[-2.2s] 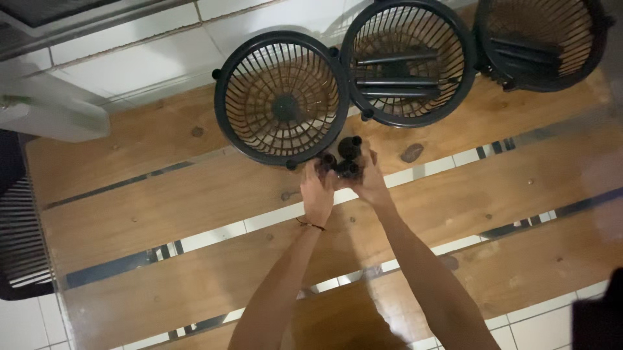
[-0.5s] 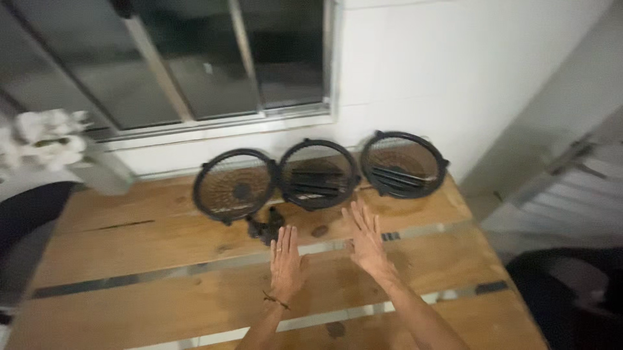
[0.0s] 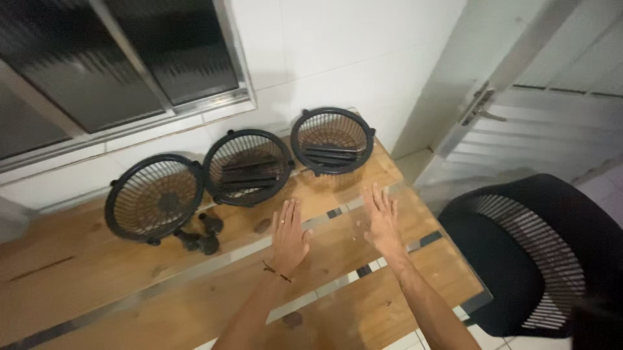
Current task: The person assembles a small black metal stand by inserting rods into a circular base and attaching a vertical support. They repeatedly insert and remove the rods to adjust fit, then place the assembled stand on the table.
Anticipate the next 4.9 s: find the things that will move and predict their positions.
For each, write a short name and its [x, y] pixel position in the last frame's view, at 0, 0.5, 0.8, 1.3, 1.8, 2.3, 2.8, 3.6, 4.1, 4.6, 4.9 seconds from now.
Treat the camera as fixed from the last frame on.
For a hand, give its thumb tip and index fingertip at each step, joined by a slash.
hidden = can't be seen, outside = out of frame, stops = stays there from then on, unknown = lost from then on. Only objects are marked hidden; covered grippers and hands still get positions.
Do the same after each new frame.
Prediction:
round black slatted basket: [156, 198] [156, 198] [156, 198] [156, 198] [156, 198] [153, 211] [68, 318] [144, 305] [155, 287] [158, 298] [103, 281]
left hand: [310, 231]/[297, 202] [292, 233]/[275, 208] [253, 255]/[227, 233] [164, 289]/[134, 265] [139, 296]/[128, 286] [120, 302]/[100, 272] [104, 346]/[106, 339] [113, 342]/[135, 338] [95, 342]/outside [75, 345]/[87, 346] [31, 339]/outside
right hand: [360, 224]/[365, 188] [341, 225]/[337, 188] [296, 231]/[286, 197] [204, 273]/[184, 240] [169, 270]/[148, 245] [169, 261]/[150, 245] [133, 343]/[96, 335] outside/[89, 349] outside/[92, 327] [160, 301]/[139, 260] [174, 330]/[162, 293]

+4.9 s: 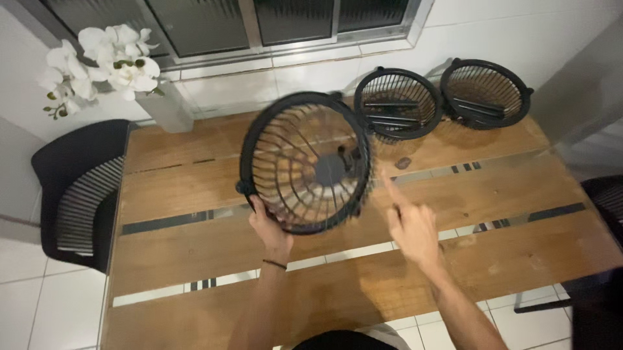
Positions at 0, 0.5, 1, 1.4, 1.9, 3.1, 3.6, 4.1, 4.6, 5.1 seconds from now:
round black slatted basket: [307, 163] [283, 165] [276, 179] [283, 178] [309, 171] [348, 163] [359, 168] [375, 176] [381, 187] [385, 186]
short black flared leg: [336, 160] [336, 160] [336, 160] [333, 166] [368, 191] [380, 161] [389, 165] [461, 181] [441, 200] [431, 198]
left hand: [253, 195]/[267, 212] [235, 196]/[256, 207] [252, 205]/[271, 207] [275, 213]/[283, 208] [297, 192]/[305, 197] [335, 178]/[343, 179] [340, 181]/[351, 185] [361, 207]/[356, 160] [362, 171]/[380, 161] [377, 165]/[389, 164]
right hand: [391, 210]/[385, 176] [356, 227]/[349, 200] [350, 176]/[350, 158] [339, 170]/[331, 159] [378, 196]/[401, 170] [385, 182]/[354, 152] [389, 188]/[363, 156] [493, 162]/[475, 166] [439, 193]/[437, 181] [455, 190]/[432, 178]

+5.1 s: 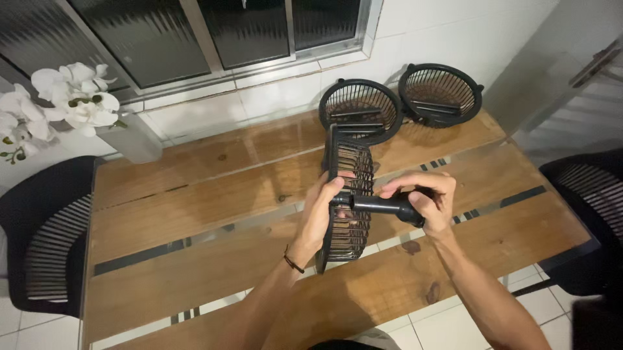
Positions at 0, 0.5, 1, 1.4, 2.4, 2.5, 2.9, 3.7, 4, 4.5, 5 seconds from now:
round black slatted basket: [347, 199] [345, 197] [353, 192] [345, 189] [341, 185] [343, 185] [335, 184] [317, 160] [295, 166] [303, 195] [308, 199]
short black flared leg: [389, 206] [386, 205] [388, 211] [371, 224] [371, 208] [371, 206] [361, 209] [351, 213] [337, 213] [327, 251] [324, 255]
left hand: [337, 179]/[350, 177] [339, 186]/[350, 180] [342, 194]/[356, 177] [343, 180]/[355, 180] [335, 167]/[338, 174] [333, 170]/[339, 176] [323, 173]/[335, 173] [322, 175]/[325, 184] [315, 191]/[319, 172] [295, 184]/[304, 176] [304, 218]/[313, 214]
right hand: [410, 196]/[389, 186] [399, 198]/[388, 192] [411, 208]/[390, 206] [397, 215]/[394, 229] [385, 220]/[383, 208] [389, 205]/[389, 204] [387, 200]/[380, 207] [374, 199]/[364, 202] [353, 199]/[343, 202] [337, 250]/[333, 241] [333, 214]/[337, 188]

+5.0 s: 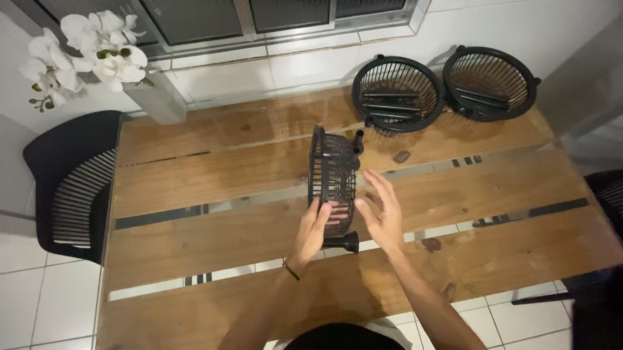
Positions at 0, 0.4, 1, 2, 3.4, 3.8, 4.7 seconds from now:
round black slatted basket: [333, 183] [330, 194] [326, 193] [337, 192] [361, 178] [356, 185] [359, 180]
short black flared leg: [342, 242] [341, 245] [335, 239] [342, 243] [358, 241] hidden hidden
short black flared leg: [354, 162] [353, 162] [352, 162] [380, 205] [391, 192] [382, 199] [384, 201]
left hand: [326, 202]/[336, 198] [325, 209]/[327, 191] [319, 194]/[330, 187] [317, 176]/[334, 175] [342, 172]/[359, 167] [347, 183]/[356, 178] [353, 170]/[363, 174]
right hand: [358, 202]/[366, 176] [340, 219]/[348, 195] [357, 165]/[365, 148] [379, 204]/[395, 174] [383, 202]/[380, 178] [382, 214]/[376, 200] [373, 210]/[369, 190]

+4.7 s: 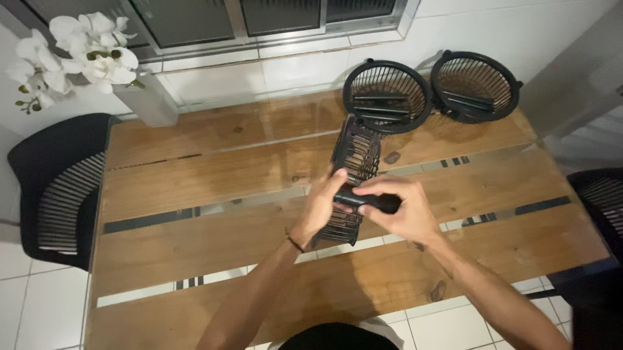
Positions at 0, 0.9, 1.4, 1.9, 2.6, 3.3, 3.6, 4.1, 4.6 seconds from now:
round black slatted basket: [349, 181] [351, 192] [350, 172] [347, 170] [325, 170] [330, 188] [335, 192] [331, 192] [331, 181]
short black flared leg: [373, 200] [376, 208] [371, 210] [366, 213] [348, 222] [339, 248] [340, 251] [338, 245] [335, 230]
left hand: [342, 171]/[353, 175] [344, 171]/[348, 184] [346, 178]/[352, 181] [339, 187]/[345, 179] [322, 211]/[329, 192] [315, 175]/[325, 172] [331, 194]/[335, 184] [323, 184]/[313, 151] [332, 180]/[334, 153]
right hand: [363, 210]/[358, 190] [397, 215]/[388, 205] [395, 211]/[386, 206] [388, 211]/[379, 206] [355, 233]/[356, 211] [351, 229]/[356, 190] [343, 189]/[343, 160] [347, 186]/[347, 166] [353, 150]/[354, 134]

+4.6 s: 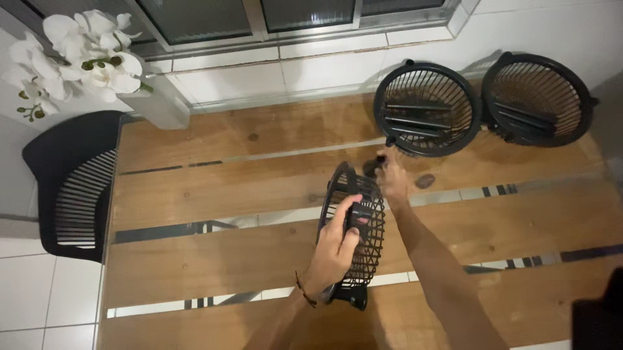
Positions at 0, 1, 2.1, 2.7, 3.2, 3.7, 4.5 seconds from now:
round black slatted basket: [352, 231] [350, 251] [350, 262] [346, 256] [345, 259] [342, 256] [306, 208]
short black flared leg: [352, 296] [349, 322] [344, 331] [344, 327] [347, 328] [342, 323] [274, 252]
short black flared leg: [375, 166] [392, 267] [389, 245] [386, 246] [388, 258] [376, 257] [373, 244]
left hand: [353, 230]/[358, 197] [342, 241]/[349, 210] [348, 255]/[359, 222] [347, 249]/[354, 225] [357, 213]/[360, 208] [344, 223]/[353, 226] [360, 228]/[347, 200]
right hand: [379, 169]/[381, 152] [380, 262]/[393, 236] [371, 251]/[372, 234] [389, 264]/[394, 238] [395, 263]/[390, 246] [396, 260]/[382, 250] [384, 237]/[377, 225]

